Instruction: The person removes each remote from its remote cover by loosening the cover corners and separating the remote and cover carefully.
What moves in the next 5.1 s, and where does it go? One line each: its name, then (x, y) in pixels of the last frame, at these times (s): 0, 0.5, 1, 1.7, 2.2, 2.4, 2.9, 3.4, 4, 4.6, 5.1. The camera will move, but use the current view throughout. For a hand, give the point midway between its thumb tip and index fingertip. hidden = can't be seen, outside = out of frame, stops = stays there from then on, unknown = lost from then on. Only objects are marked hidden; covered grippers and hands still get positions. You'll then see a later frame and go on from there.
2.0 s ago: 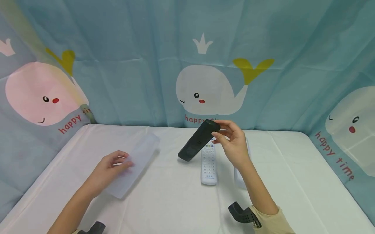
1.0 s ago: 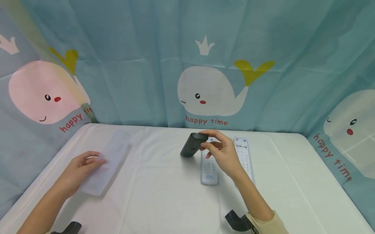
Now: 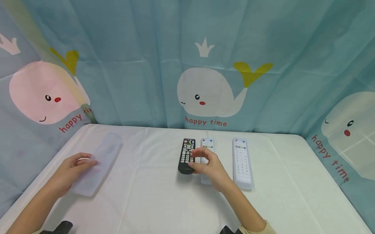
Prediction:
black remote control: (187, 156) (184, 160) stops
long translucent remote cover: (98, 164) (95, 165) (91, 167) stops
left hand: (90, 161) (84, 162) (79, 163) (77, 164) (73, 162) (75, 159) (104, 152) (139, 150) (165, 149) (188, 151) (198, 152)
right hand: (187, 160) (184, 165) (182, 169) (182, 170) (183, 171) (183, 169) (189, 164) (199, 157) (209, 151) (212, 150) (212, 152)

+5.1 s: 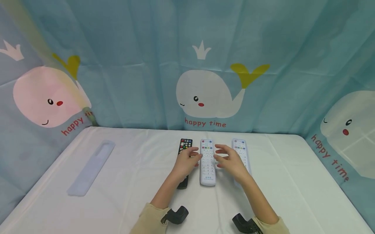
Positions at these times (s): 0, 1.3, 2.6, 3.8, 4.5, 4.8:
small white remote control: (207, 162) (209, 162) (208, 158) (209, 152) (210, 150) (211, 153)
short translucent remote cover: (207, 164) (209, 163) (208, 160) (208, 153) stops
left hand: (197, 153) (201, 160) (200, 159) (198, 149) stops
right hand: (211, 152) (211, 160) (211, 158) (214, 150) stops

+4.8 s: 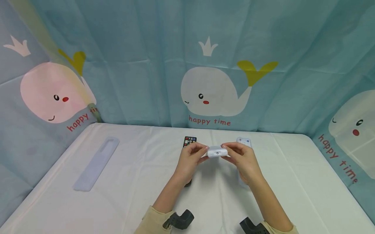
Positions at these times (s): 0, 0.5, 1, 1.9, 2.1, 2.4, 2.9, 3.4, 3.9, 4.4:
small white remote control: (216, 152) (215, 157) (215, 158) (215, 159) (215, 160) (215, 161) (215, 164) stops
short translucent remote cover: (216, 152) (215, 159) (215, 160) (215, 162) (215, 163) (215, 164) (215, 167) stops
left hand: (205, 149) (205, 150) (204, 149) (205, 150) (205, 151) (206, 153) (206, 156) (208, 148) (209, 142) (210, 140)

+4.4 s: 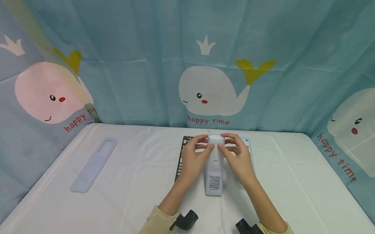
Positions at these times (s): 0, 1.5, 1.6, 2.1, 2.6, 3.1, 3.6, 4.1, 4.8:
left hand: (208, 140) (210, 142) (210, 142) (207, 143) (206, 147) (203, 143) (200, 140) (199, 140) (202, 142)

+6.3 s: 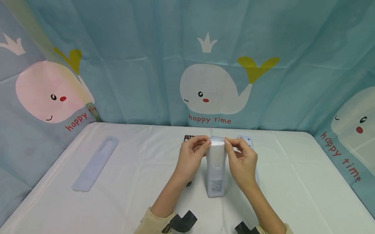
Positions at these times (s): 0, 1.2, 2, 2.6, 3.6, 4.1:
small white remote control: (216, 167) (218, 163) (217, 163) (217, 162) (216, 158) (217, 156)
short translucent remote cover: (216, 170) (218, 166) (217, 167) (217, 166) (216, 163) (217, 161)
left hand: (207, 141) (211, 141) (208, 138) (209, 144) (210, 153) (210, 152)
right hand: (223, 143) (225, 140) (224, 140) (225, 142) (221, 153) (221, 153)

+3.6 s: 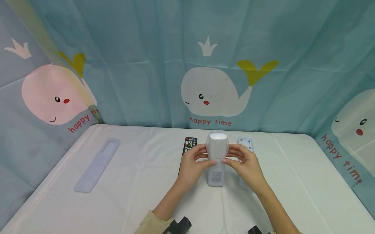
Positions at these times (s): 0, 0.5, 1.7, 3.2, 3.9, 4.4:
left hand: (210, 154) (211, 153) (211, 165) (210, 171) (212, 165) (209, 164)
right hand: (221, 155) (221, 154) (221, 164) (223, 171) (222, 166) (227, 159)

